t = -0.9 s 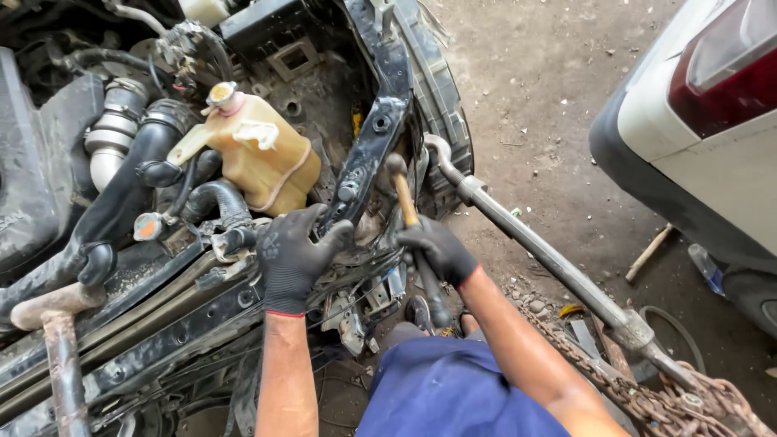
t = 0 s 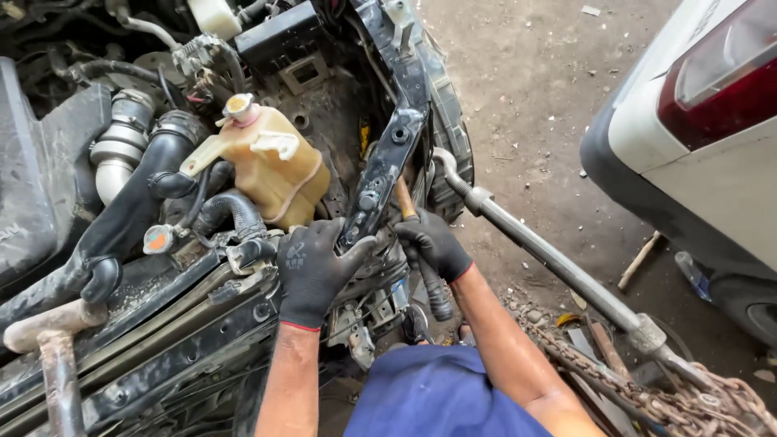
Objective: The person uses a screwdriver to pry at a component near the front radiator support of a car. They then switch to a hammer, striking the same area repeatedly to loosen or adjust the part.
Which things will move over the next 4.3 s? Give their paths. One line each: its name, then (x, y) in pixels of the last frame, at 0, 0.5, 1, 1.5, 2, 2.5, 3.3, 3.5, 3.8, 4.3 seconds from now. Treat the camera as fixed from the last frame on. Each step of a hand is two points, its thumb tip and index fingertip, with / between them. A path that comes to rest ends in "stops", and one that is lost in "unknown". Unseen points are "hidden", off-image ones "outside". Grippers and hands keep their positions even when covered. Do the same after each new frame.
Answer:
ball-peen hammer with wooden handle and black grip: (416, 239) (460, 260) (508, 200) (482, 194) (445, 224) (426, 212) (420, 214) (424, 216) (426, 214) (423, 206)
left hand: (373, 243)/(341, 226) (375, 237)/(341, 211) (355, 165)/(339, 155) (389, 110)/(395, 134) (416, 171)/(359, 132) (386, 169)/(364, 171) (375, 164)/(361, 175) (377, 162)/(366, 170) (377, 170)/(365, 173) (415, 191)/(374, 153)
right hand: (397, 225)/(399, 226) (443, 255)/(448, 260) (492, 207)/(486, 195) (467, 184)/(443, 184) (432, 205)/(421, 204) (409, 179)/(417, 196) (405, 184)/(412, 197) (415, 191)/(415, 192) (413, 176)/(423, 197) (408, 177)/(413, 188)

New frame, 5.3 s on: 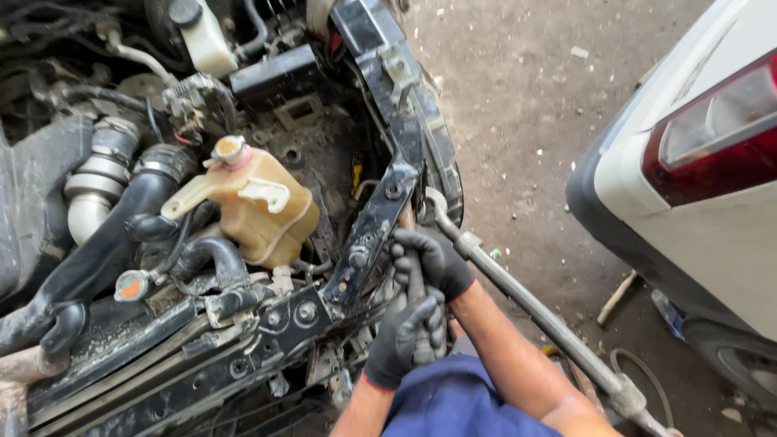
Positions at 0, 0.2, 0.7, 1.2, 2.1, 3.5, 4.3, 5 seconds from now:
left hand: (427, 297)/(437, 298) (434, 296)/(437, 301) (435, 298)/(432, 316) (434, 305)/(435, 316) (430, 288)/(429, 307) (439, 286)/(440, 303) (432, 325)/(451, 333) (396, 371)/(384, 353)
right hand: (400, 237)/(399, 247) (399, 235)/(401, 251) (398, 236)/(401, 249) (397, 243)/(402, 259) (400, 243)/(401, 255) (409, 229)/(410, 242) (405, 269)/(405, 267) (394, 257)/(392, 235)

